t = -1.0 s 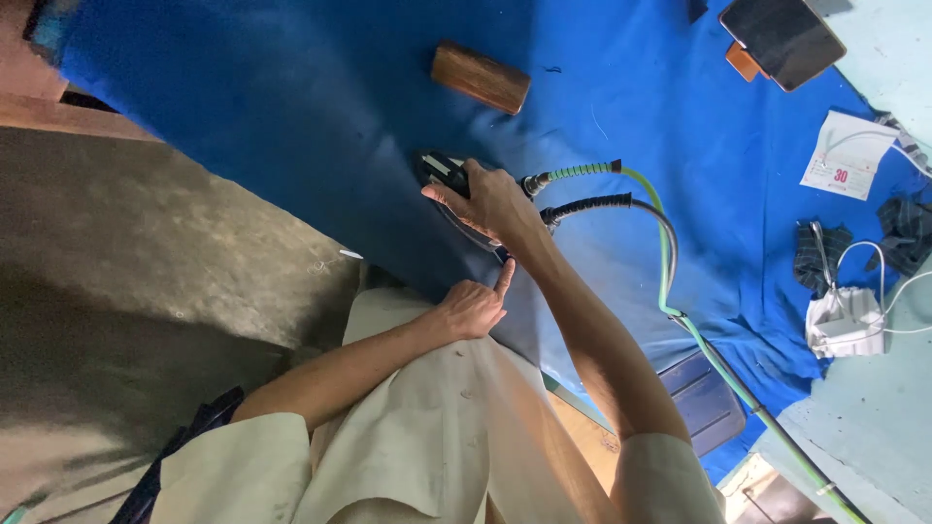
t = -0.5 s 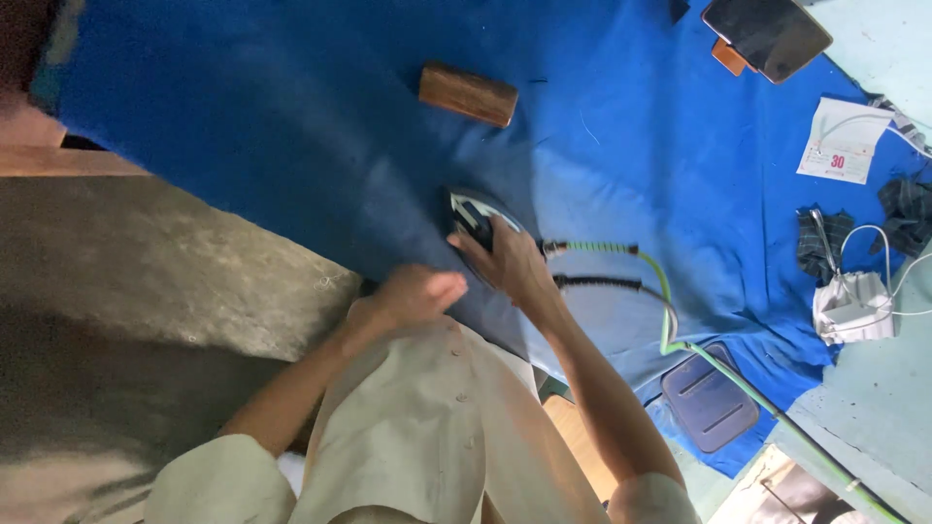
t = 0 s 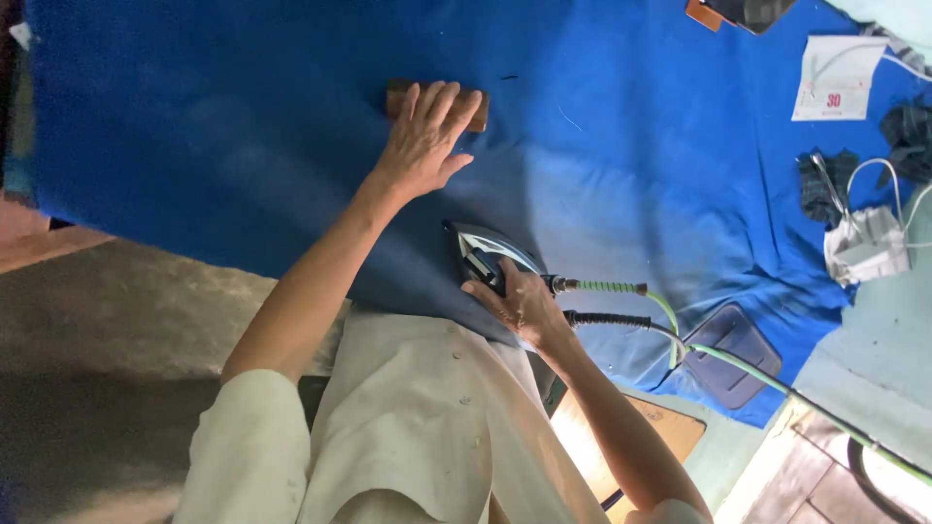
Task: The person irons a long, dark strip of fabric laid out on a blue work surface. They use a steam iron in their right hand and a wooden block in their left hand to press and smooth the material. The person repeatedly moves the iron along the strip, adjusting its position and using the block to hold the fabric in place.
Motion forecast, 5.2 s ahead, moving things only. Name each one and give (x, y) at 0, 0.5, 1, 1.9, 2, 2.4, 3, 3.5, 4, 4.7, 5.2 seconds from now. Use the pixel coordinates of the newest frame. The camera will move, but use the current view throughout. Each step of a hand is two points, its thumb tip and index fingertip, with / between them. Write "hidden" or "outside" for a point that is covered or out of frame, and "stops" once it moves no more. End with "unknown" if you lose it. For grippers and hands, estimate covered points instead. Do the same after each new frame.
steam iron: (495, 268) (476, 235) (503, 247) (471, 240) (484, 249) (536, 275) (449, 211) (520, 284) (589, 317) (729, 374) (735, 358)
wooden block: (437, 105) (435, 98) (430, 104) (312, 137) (325, 145) (326, 161) (321, 158) (434, 221) (488, 249) (489, 250) (470, 155)
left hand: (468, 155)/(474, 96) (465, 125)/(465, 69) (457, 127)/(453, 73) (358, 140)/(327, 97) (362, 147)/(332, 104) (369, 159)/(338, 118) (367, 156)/(332, 111) (463, 245)/(482, 206) (513, 275)/(540, 247) (512, 274)/(539, 246) (503, 176)/(524, 136)
right hand: (467, 290)/(504, 288) (441, 249)/(482, 252) (496, 243)/(517, 254) (439, 256)/(474, 250) (455, 264)/(485, 264) (517, 290)/(545, 296) (403, 234)/(448, 229) (499, 315)/(529, 306) (581, 338)/(601, 335) (798, 348)/(763, 377) (718, 343)/(731, 341)

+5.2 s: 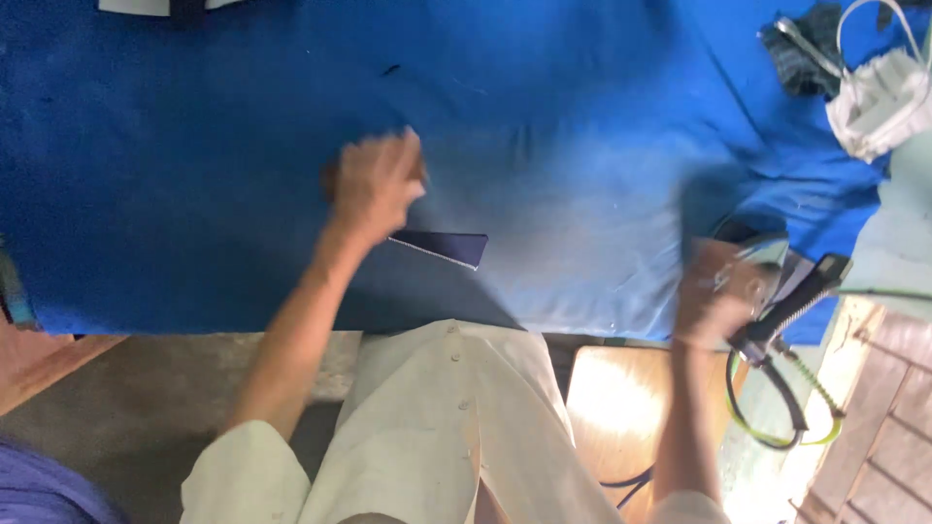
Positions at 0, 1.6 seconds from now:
wooden block: (374, 175) (227, 132)
left hand: (418, 182)/(417, 137) (108, 8)/outside
right hand: (714, 281)/(728, 275) (486, 308)/(505, 293)

